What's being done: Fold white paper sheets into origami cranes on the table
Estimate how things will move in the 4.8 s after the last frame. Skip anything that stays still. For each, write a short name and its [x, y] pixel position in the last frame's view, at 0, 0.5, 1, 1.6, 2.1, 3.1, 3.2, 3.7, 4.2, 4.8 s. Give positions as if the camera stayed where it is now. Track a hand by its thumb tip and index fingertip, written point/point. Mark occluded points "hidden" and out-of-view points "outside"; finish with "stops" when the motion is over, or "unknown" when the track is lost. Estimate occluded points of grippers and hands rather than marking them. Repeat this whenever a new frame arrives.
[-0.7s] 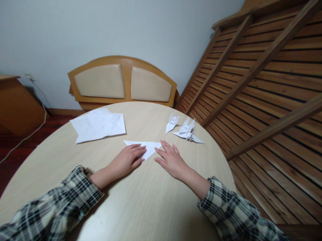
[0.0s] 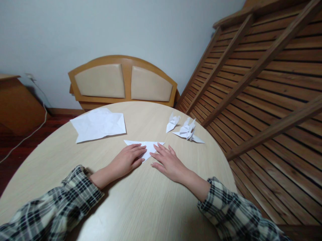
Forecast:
left hand: [143, 159]/[148, 151] [144, 159]/[148, 150] [137, 148]/[141, 146] [128, 140]/[131, 136] [143, 158]/[147, 153] [143, 162]/[148, 151] [142, 162]/[147, 146] [142, 154]/[145, 147] [140, 150]/[143, 153] [140, 149]/[140, 154]
right hand: [150, 165]/[149, 154] [149, 169]/[147, 157] [148, 170]/[145, 159] [149, 169]/[145, 161] [148, 168]/[146, 158] [158, 154]/[160, 152] [159, 153]/[160, 152] [160, 148]/[161, 150] [162, 149]/[159, 152] [160, 150]/[159, 154]

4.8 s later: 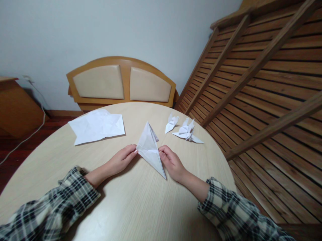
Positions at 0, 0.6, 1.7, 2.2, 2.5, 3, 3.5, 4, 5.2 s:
white paper folded into an origami base: [150, 149] [151, 153] [153, 156] [153, 161] [153, 157] [157, 145] [155, 145] stops
left hand: [138, 151]/[139, 156] [139, 154]/[142, 158] [139, 153]/[137, 161] [140, 151]/[136, 160] [140, 147]/[142, 152] [155, 163]/[148, 136] [147, 154]/[147, 134] [144, 151]/[146, 134] [145, 148]/[149, 132]
right hand: [159, 152]/[158, 156] [160, 154]/[157, 158] [154, 161]/[153, 154] [151, 165]/[151, 163] [150, 163]/[150, 168] [154, 155]/[149, 153] [151, 154]/[146, 154] [151, 151]/[148, 143] [153, 152]/[159, 132]

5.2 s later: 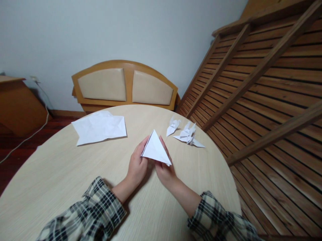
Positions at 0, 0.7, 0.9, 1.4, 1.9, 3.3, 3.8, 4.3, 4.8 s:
white paper folded into an origami base: [155, 149] [150, 152] [149, 154] [151, 154] [154, 155] [144, 168] [143, 166] [147, 175] [147, 173]
left hand: [146, 153]/[150, 137] [146, 150]/[149, 147] [147, 149]/[150, 147] [148, 152]/[152, 149] [149, 156]/[152, 150] [143, 149]/[141, 153] [140, 147]/[139, 151] [147, 153]/[145, 158] [145, 151]/[144, 157]
right hand: [153, 157]/[160, 138] [164, 158]/[157, 144] [165, 160]/[155, 146] [166, 159]/[155, 148] [165, 157]/[159, 153] [158, 166]/[146, 166] [158, 163]/[147, 164] [154, 157]/[148, 164] [157, 155]/[150, 164]

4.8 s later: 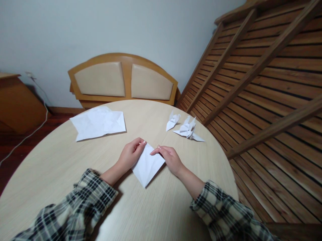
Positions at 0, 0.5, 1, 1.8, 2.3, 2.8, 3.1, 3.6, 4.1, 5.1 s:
white paper folded into an origami base: [147, 165] [144, 156] [146, 162] [154, 145] [151, 145] [148, 140] [149, 141] [150, 142] stops
left hand: [145, 143]/[144, 149] [139, 138]/[139, 144] [143, 141]/[142, 146] [143, 139]/[139, 148] [150, 147]/[146, 155] [146, 142]/[145, 150] [146, 141]/[146, 148] [147, 142]/[146, 150] [148, 144]/[147, 152] [148, 145]/[147, 150]
right hand: [157, 146]/[150, 155] [161, 142]/[157, 155] [151, 149]/[152, 149] [164, 140]/[165, 143] [163, 141]/[163, 144] [163, 140]/[161, 142] [163, 142]/[160, 142] [159, 147]/[160, 135] [158, 151]/[160, 134] [161, 154]/[155, 149]

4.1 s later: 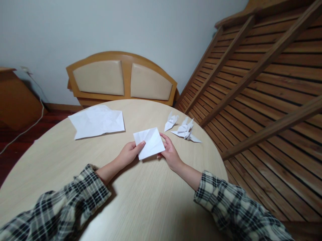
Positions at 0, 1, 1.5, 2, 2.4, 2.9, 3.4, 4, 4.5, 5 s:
white paper folded into an origami base: [149, 143] [149, 143] [149, 144] [151, 144] [153, 145] [155, 143] [155, 143] [152, 143] [152, 143] [150, 140]
left hand: [146, 143]/[145, 151] [146, 144]/[145, 149] [148, 153]/[147, 149] [148, 153]/[148, 149] [150, 157]/[147, 154] [148, 152]/[145, 157] [150, 152]/[148, 152] [150, 149]/[147, 148] [149, 150]/[146, 148] [147, 146]/[145, 145]
right hand: [156, 150]/[158, 134] [158, 154]/[153, 149] [158, 154]/[153, 150] [157, 149]/[155, 151] [159, 145]/[158, 149] [161, 142]/[162, 145] [160, 143]/[165, 145] [158, 144]/[163, 147] [158, 145]/[164, 145] [163, 139]/[164, 137]

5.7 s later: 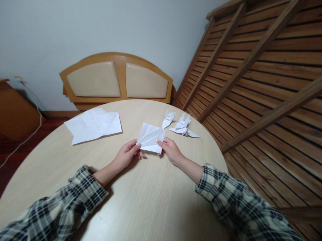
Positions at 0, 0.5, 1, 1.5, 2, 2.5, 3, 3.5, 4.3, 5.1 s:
white paper folded into an origami base: [151, 138] [152, 137] [150, 143] [149, 146] [148, 147] [147, 150] [147, 149] [147, 148] [145, 145] [150, 139]
left hand: [144, 145]/[143, 148] [143, 144]/[147, 146] [146, 148]/[146, 147] [149, 154]/[145, 158] [147, 156]/[146, 156] [149, 155]/[150, 150] [148, 152]/[149, 147] [149, 153]/[150, 147] [147, 151]/[148, 149] [147, 150]/[147, 156]
right hand: [155, 141]/[154, 143] [158, 137]/[157, 142] [156, 140]/[156, 145] [152, 147]/[152, 146] [151, 149]/[152, 148] [152, 145]/[153, 149] [153, 146]/[153, 150] [151, 147]/[152, 152] [148, 146]/[150, 153] [150, 144]/[151, 150]

